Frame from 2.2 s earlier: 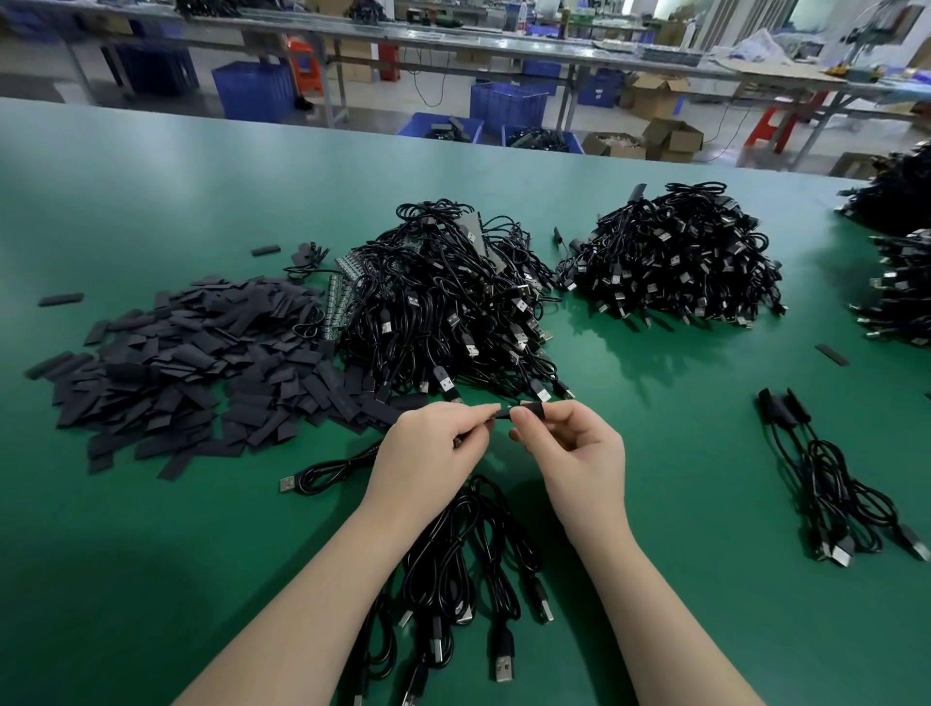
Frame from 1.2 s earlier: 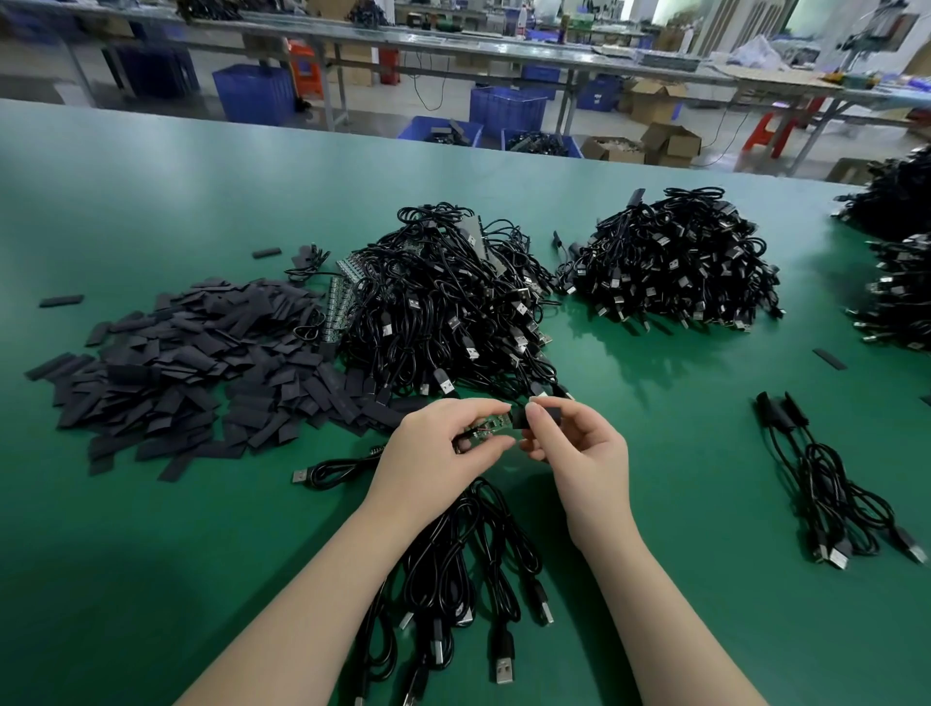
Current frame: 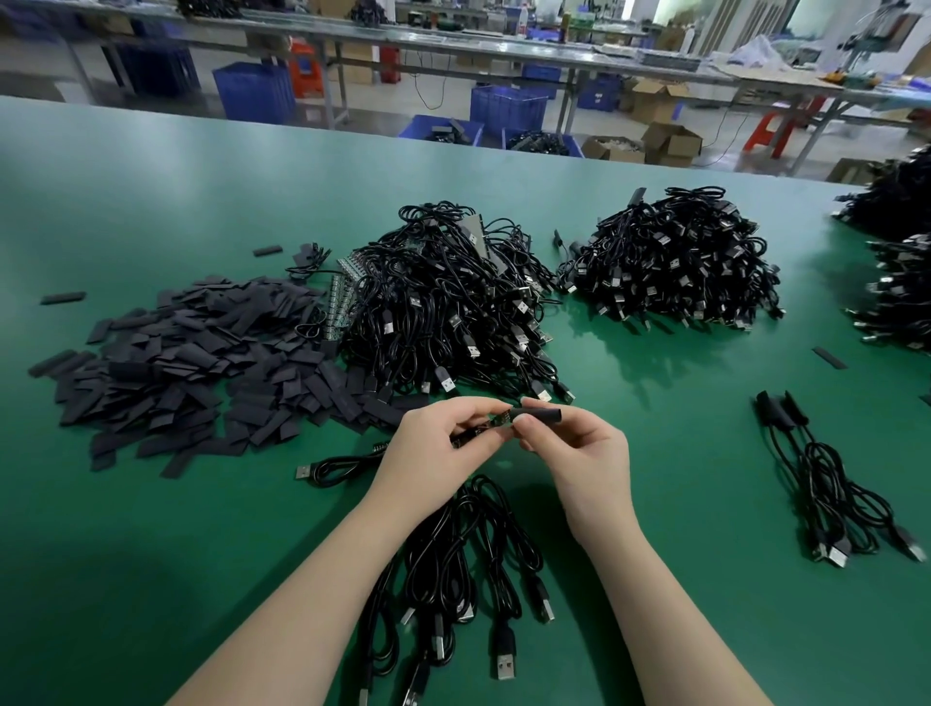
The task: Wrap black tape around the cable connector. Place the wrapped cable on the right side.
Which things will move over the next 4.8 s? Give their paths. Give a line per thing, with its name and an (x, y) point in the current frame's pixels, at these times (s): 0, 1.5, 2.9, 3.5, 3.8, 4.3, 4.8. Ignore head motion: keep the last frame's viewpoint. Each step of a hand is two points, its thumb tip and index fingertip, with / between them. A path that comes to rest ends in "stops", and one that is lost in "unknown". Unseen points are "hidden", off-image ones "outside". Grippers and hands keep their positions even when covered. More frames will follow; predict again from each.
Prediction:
black USB cable with small circuit board: (358, 464) (366, 450) (384, 439) (464, 433) (467, 432) (708, 356) (819, 506)
flat black tape sleeve: (535, 415) (537, 414) (531, 408) (528, 400) (552, 388) (700, 312) (763, 411)
left hand: (512, 426)/(518, 407) (502, 430)/(504, 414) (499, 428)/(516, 405) (491, 427)/(509, 395) (495, 428)/(509, 406) (477, 406)/(492, 387) (425, 384)/(441, 368)
right hand: (513, 423)/(518, 414) (513, 417)/(516, 408) (516, 414)/(540, 374) (499, 425)/(495, 424) (521, 413)/(515, 414) (702, 354)/(694, 369) (810, 451)/(807, 440)

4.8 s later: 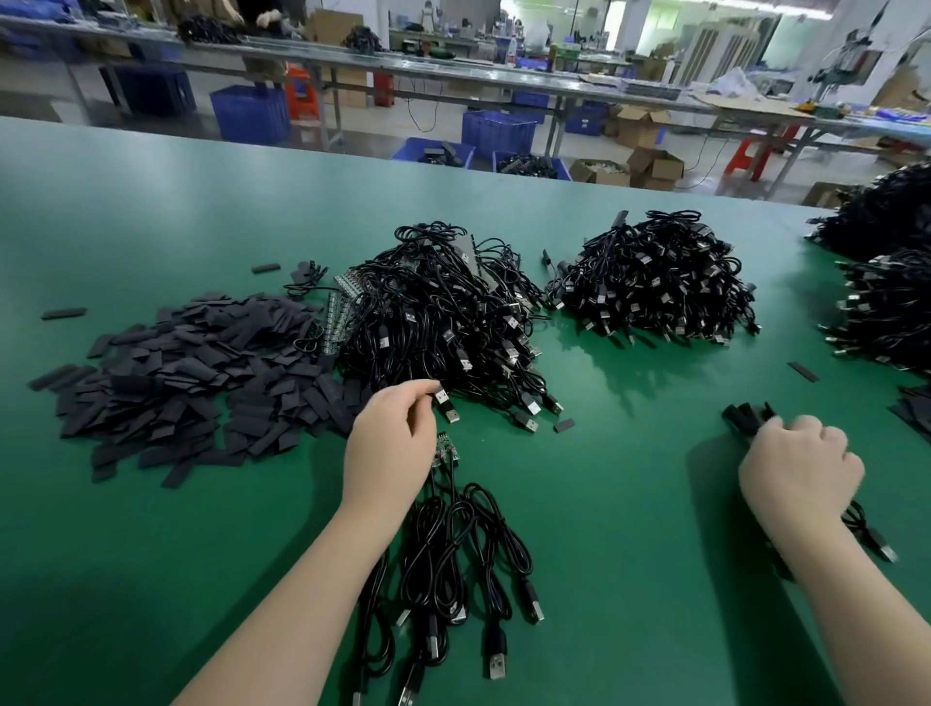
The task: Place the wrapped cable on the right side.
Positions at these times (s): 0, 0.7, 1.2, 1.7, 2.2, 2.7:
black USB cable with small circuit board: (793, 509) (776, 496) stops
green circuit board panel with attached black USB cables: (444, 565) (447, 566) (460, 550) stops
left hand: (420, 396)/(436, 380) (436, 404)/(452, 387) (477, 433)/(480, 425) (482, 429)/(479, 431) (478, 423)/(477, 425) (477, 421)/(478, 420)
right hand: (785, 458)/(782, 448) (446, 470)/(460, 434) (488, 434)/(491, 421) (489, 434)/(493, 435) (490, 433)/(493, 437) (511, 420)/(509, 425)

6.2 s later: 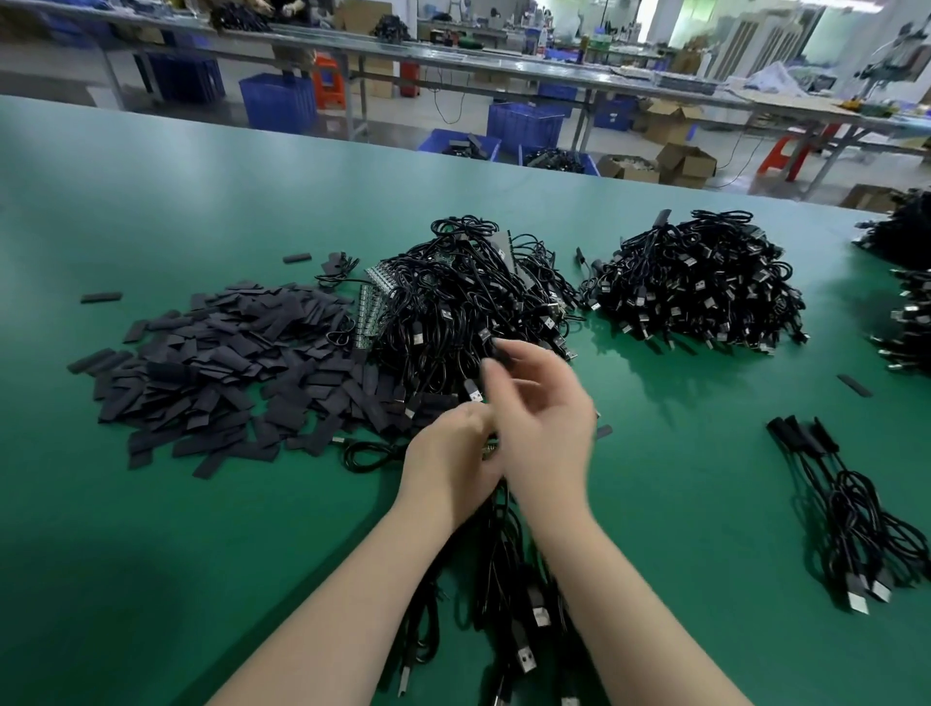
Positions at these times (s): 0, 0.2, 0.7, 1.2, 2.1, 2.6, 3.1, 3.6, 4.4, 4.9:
flat black tape sleeve: (499, 354) (563, 412) (543, 429) (547, 420) (557, 421) (546, 422) (546, 422) (550, 423) (554, 423) (546, 427)
left hand: (506, 431)/(511, 404) (511, 430)/(517, 412) (526, 445)/(526, 419) (516, 432)/(523, 419) (517, 435)/(521, 415) (519, 434)/(530, 412) (521, 432)/(529, 412) (520, 433)/(531, 407) (525, 439)/(533, 409) (532, 445)/(537, 407)
right hand: (485, 364)/(492, 342) (560, 406)/(566, 398) (545, 422)/(553, 417) (532, 427)/(536, 410) (543, 421)/(552, 417) (534, 431)/(540, 422) (534, 432)/(540, 419) (539, 424)/(549, 421) stops

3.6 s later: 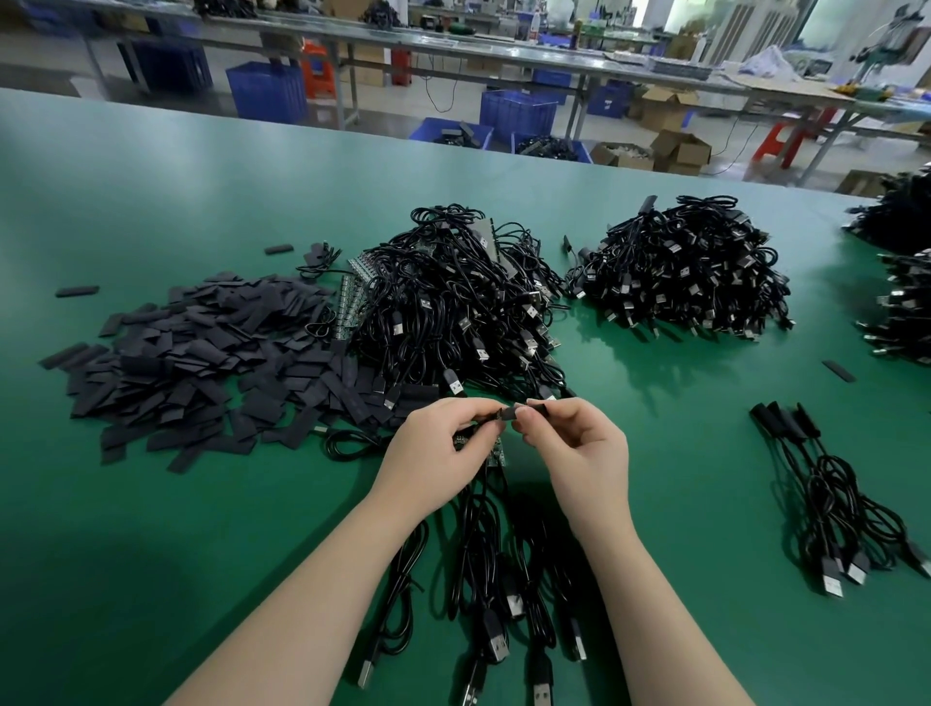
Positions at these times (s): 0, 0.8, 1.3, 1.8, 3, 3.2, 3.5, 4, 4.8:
left hand: (497, 422)/(509, 396) (504, 429)/(512, 398) (510, 434)/(514, 396) (511, 439)/(514, 389) (504, 422)/(507, 411) stops
right hand: (517, 414)/(525, 410) (523, 412)/(527, 408) (519, 415)/(520, 406) (510, 419)/(513, 409) (529, 404)/(533, 403) (531, 405)/(533, 404) (536, 409)/(532, 405) (523, 409)/(530, 405) (533, 412)/(535, 406)

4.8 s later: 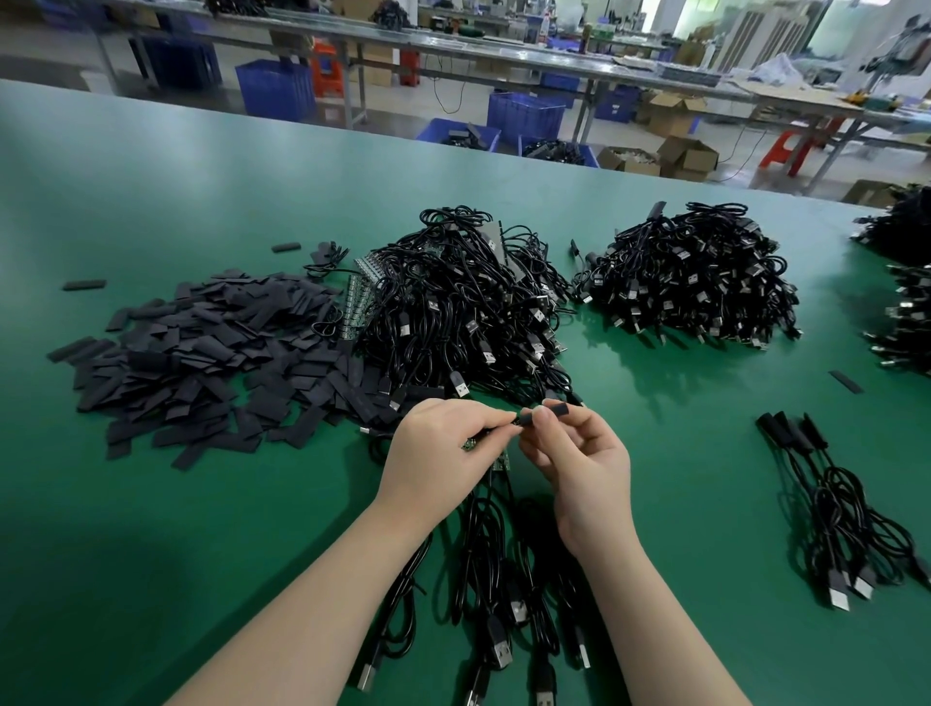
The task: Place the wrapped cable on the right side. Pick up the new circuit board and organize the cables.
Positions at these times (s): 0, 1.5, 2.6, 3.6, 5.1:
black USB cable with small circuit board: (383, 448) (381, 449) (381, 449) (655, 433) (836, 501)
flat black tape sleeve: (543, 413) (535, 407) (537, 404) (746, 327) (781, 427)
left hand: (515, 426)/(512, 416) (503, 420)/(511, 405) (500, 423)/(514, 406) (483, 398)/(454, 339) (509, 434)/(494, 379)
right hand: (540, 417)/(542, 411) (517, 420)/(537, 386) (512, 420)/(509, 416) (695, 364)/(691, 366) (516, 426)/(511, 418)

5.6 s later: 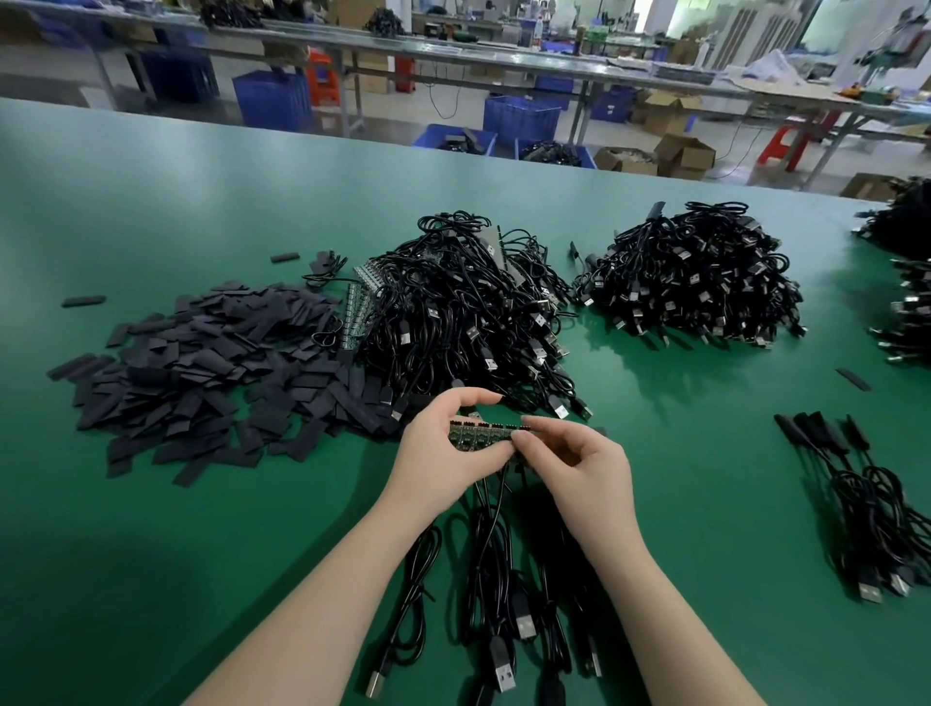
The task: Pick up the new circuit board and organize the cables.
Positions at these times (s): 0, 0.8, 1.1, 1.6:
green circuit board panel with attached black USB cables: (512, 568) (507, 573) (498, 577) (475, 560)
black USB cable with small circuit board: hidden (546, 554) (585, 522) (505, 373)
left hand: (511, 443)/(502, 397) (517, 444)/(491, 404) (518, 458)/(509, 399) (497, 395)/(482, 344)
right hand: (515, 434)/(518, 425) (530, 428)/(531, 435) (640, 384)/(638, 389) (522, 332)/(529, 338)

